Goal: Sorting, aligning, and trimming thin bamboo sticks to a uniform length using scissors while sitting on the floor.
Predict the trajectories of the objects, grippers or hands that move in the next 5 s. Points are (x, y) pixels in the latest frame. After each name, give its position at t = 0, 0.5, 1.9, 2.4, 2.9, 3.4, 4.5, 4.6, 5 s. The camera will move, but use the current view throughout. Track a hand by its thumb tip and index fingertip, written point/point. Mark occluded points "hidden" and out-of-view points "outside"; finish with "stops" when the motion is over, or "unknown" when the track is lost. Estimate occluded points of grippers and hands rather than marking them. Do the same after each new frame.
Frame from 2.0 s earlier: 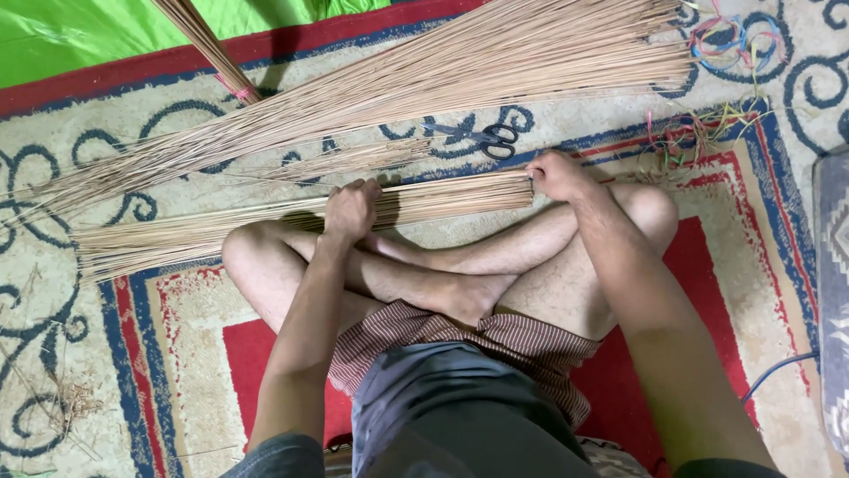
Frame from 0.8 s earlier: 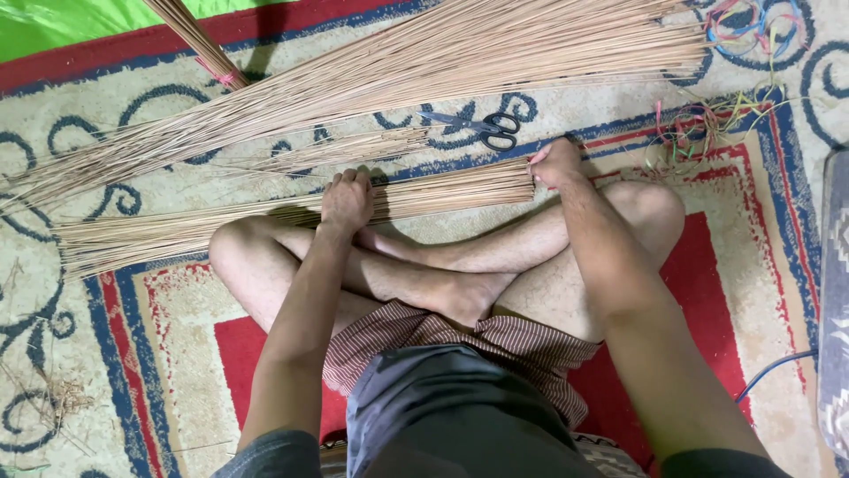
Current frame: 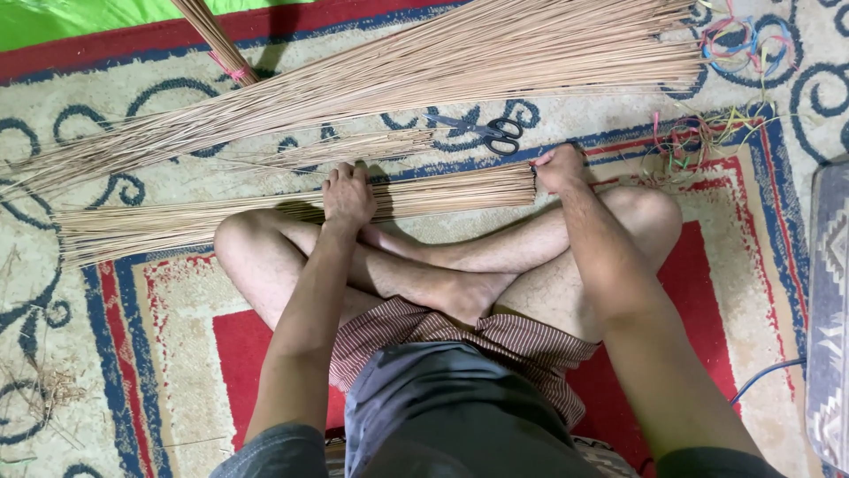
few thin bamboo sticks: hidden hidden hidden hidden (353, 114) (353, 110) (403, 172) (414, 178) (344, 177)
left hand: (371, 187)/(362, 184) (355, 189)/(345, 177) (320, 138)/(320, 131) (336, 142)/(339, 140) (326, 137)/(327, 126) (334, 125)/(330, 122) (382, 176)/(372, 172) (412, 189)/(410, 180) (359, 179)/(358, 177)
right hand: (536, 166)/(533, 163) (529, 157)/(526, 149) (385, 137)/(384, 132) (391, 122)/(390, 119) (387, 108)/(385, 100) (391, 102)/(390, 98) (488, 172)/(489, 171) (466, 180)/(466, 178) (508, 172)/(508, 169)

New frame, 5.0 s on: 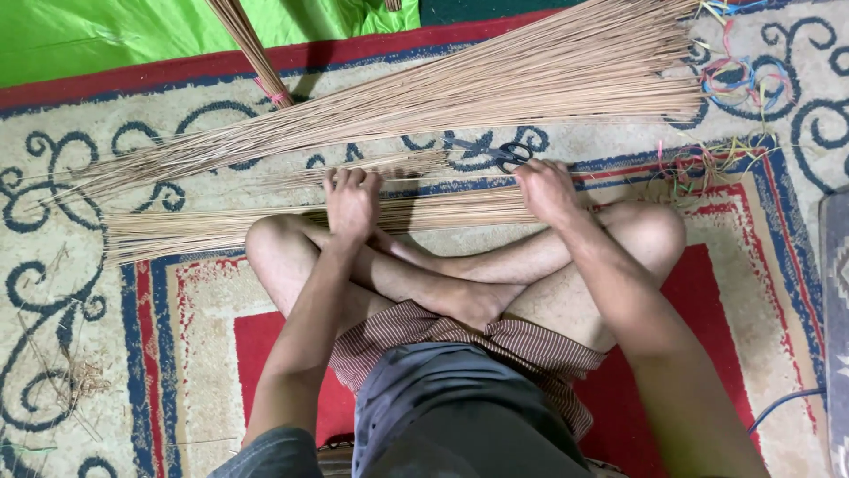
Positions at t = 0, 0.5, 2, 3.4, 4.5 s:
few thin bamboo sticks: (365, 182) (303, 182) (324, 197) (332, 195) (309, 189)
left hand: (378, 184)/(377, 183) (409, 182)/(408, 181) (403, 195)/(400, 194) (403, 182)/(401, 187) (423, 193)/(430, 195)
right hand: (517, 183)/(517, 181) (527, 187)/(523, 187) (538, 193)/(533, 192) (556, 150)/(569, 140) (503, 167)/(499, 153)

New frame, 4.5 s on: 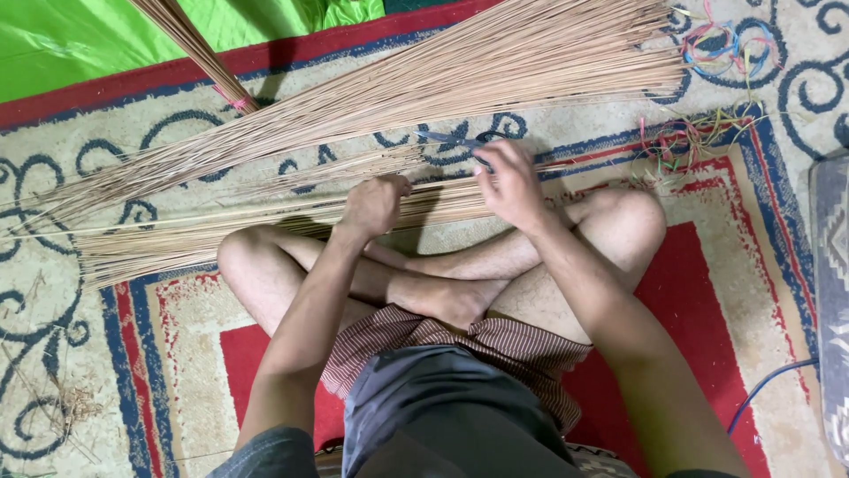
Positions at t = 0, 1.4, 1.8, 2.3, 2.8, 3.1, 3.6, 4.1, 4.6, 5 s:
black-handled scissors: (471, 143) (471, 143) (471, 143) (471, 143) (471, 143) (471, 143) (471, 143) (478, 146) (411, 156) (389, 161)
few thin bamboo sticks: (279, 204) (448, 180) (528, 178) (589, 163) (542, 184) (543, 192) (518, 205) (510, 210) (505, 218) (498, 221)
left hand: (398, 198)/(405, 199) (384, 194)/(383, 196) (416, 197)/(414, 199) (376, 188)/(375, 189) (400, 196)/(400, 193) (372, 170)/(372, 151) (371, 174)/(373, 164) (375, 177)/(374, 166) (387, 179)/(388, 168) (387, 181)/(390, 171)
right hand: (477, 165)/(472, 152) (495, 178)/(497, 180) (446, 196)/(447, 196) (493, 181)/(492, 181) (463, 179)/(458, 185) (462, 183)/(458, 191) (474, 157)/(477, 154) (498, 169)/(502, 156) (422, 176)/(438, 160) (403, 169)/(412, 161)

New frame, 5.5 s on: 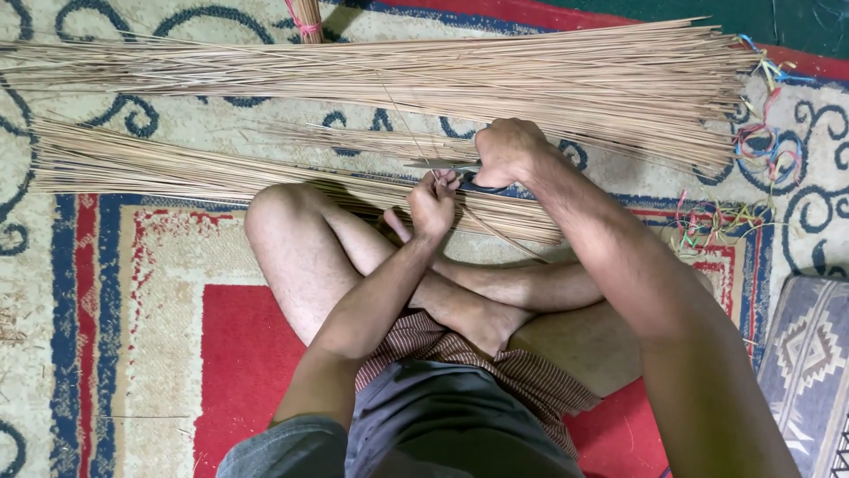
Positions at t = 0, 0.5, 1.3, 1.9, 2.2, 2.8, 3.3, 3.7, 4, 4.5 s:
black-handled scissors: (467, 167) (479, 154) (507, 150) stops
few thin bamboo sticks: (540, 256) (539, 255) (576, 246) (648, 247) (609, 230) (528, 215) (460, 194) (424, 194) (359, 172) (356, 177)
left hand: (442, 180)/(447, 170) (441, 180)/(447, 170) (429, 169)/(434, 157) (418, 150)/(356, 119) (463, 209)/(472, 205) (464, 219)/(457, 211) (424, 195)/(423, 194) (480, 219)/(480, 215) (431, 186)/(430, 186) (426, 193)/(420, 192)
right hand: (488, 177)/(490, 168) (496, 178)/(508, 165) (496, 196)/(491, 201) (513, 205)/(510, 211) (507, 218)/(499, 219) (530, 224)/(524, 224) (554, 226)/(550, 224) (516, 229)/(513, 230) (581, 219)/(575, 217) (578, 211)/(572, 204)

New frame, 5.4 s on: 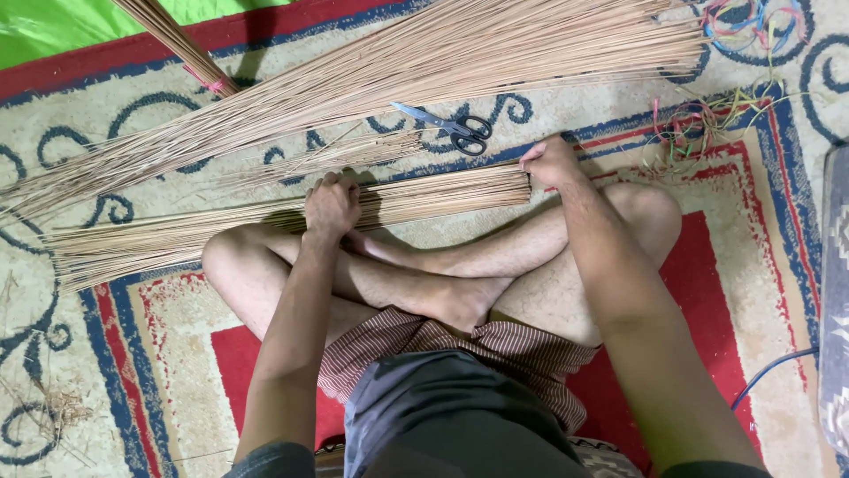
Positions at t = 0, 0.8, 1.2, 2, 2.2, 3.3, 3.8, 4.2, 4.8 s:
left hand: (356, 192)/(354, 191) (363, 196)/(351, 188) (359, 193)/(349, 184) (354, 197)/(348, 191) (345, 182)/(338, 175) (346, 139)/(342, 125) (342, 145)/(342, 122) (331, 138)/(331, 114) (356, 120)/(348, 119)
right hand: (522, 163)/(518, 157) (527, 159)/(526, 154) (531, 169)/(529, 166) (520, 179)/(505, 164) (501, 165)/(490, 151) (399, 117)/(396, 109) (382, 115)/(383, 113) (394, 130)/(397, 126) (419, 121)/(422, 111)

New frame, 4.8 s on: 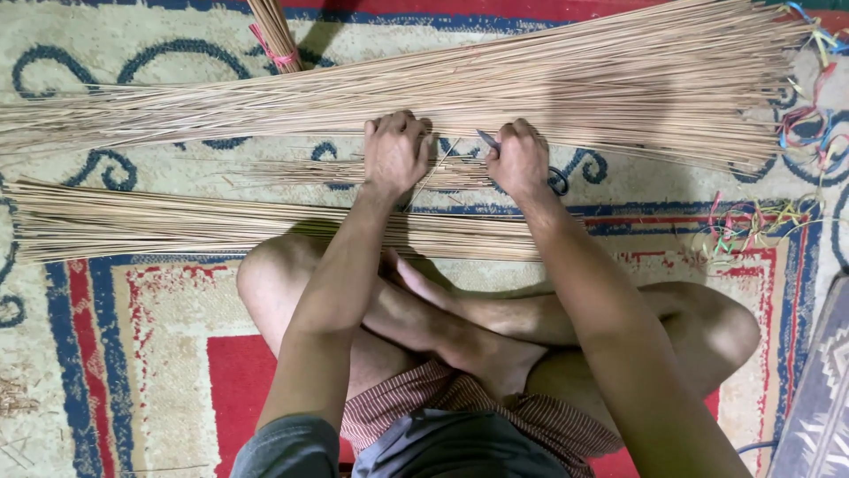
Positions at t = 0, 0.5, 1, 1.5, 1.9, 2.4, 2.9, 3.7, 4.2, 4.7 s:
few thin bamboo sticks: hidden hidden hidden (438, 123) (448, 172) (467, 213) (379, 223) (354, 209) (347, 207) (339, 209)
left hand: (433, 140)/(424, 136) (437, 162)/(426, 152) (376, 114)/(390, 91) (413, 125)/(413, 127) (392, 178)/(387, 173) (458, 222)/(455, 220) (481, 248)/(475, 242) (443, 221)/(439, 217) (440, 219)/(434, 215) (445, 226)/(434, 219)
right hand: (493, 154)/(501, 145) (463, 155)/(464, 157) (470, 138)/(470, 134) (468, 138)/(461, 113) (522, 186)/(525, 184) (529, 229)/(527, 225) (531, 239)/(532, 233) (578, 225)/(578, 220) (572, 228)/(571, 224) (567, 227)/(566, 223)

